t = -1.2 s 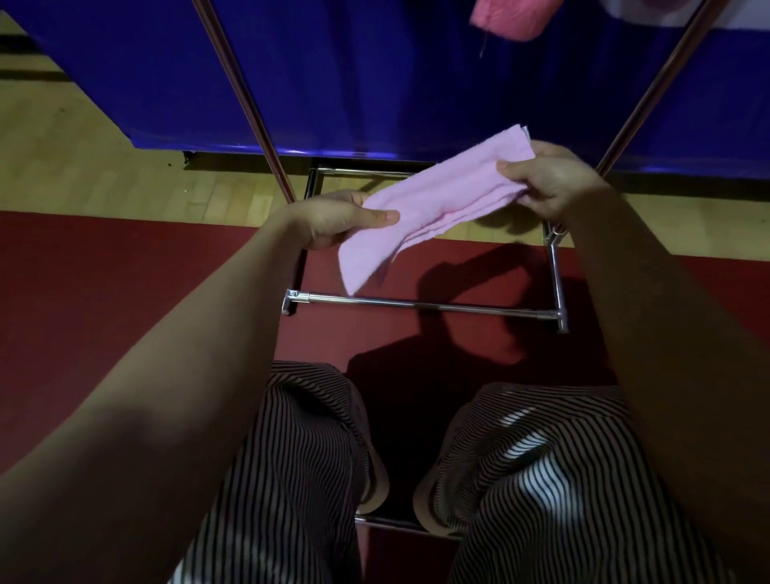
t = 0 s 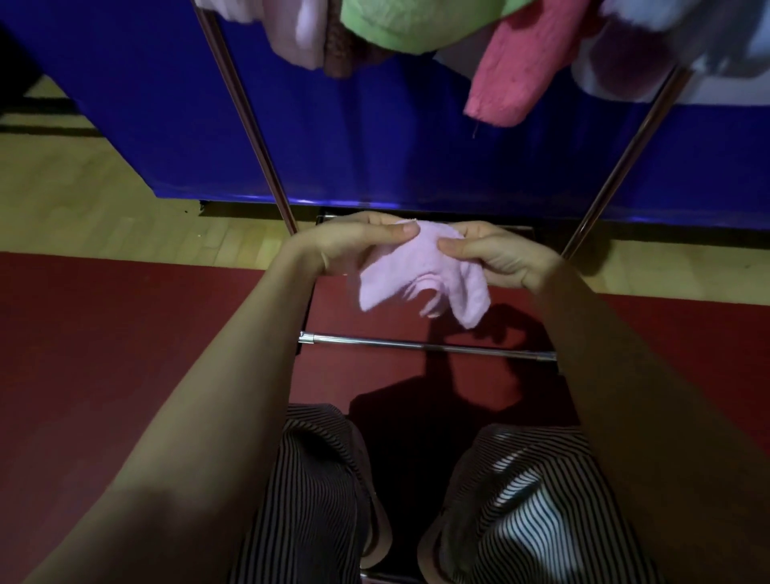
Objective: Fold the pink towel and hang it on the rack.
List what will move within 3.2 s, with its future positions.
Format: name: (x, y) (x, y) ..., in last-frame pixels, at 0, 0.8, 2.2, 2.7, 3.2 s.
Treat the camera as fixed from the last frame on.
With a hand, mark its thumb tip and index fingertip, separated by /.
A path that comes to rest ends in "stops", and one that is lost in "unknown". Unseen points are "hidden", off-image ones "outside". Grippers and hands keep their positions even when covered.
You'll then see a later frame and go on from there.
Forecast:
small light pink towel: (423, 263) outside hidden outside hidden
right hand: (430, 253)/(414, 259) outside unknown

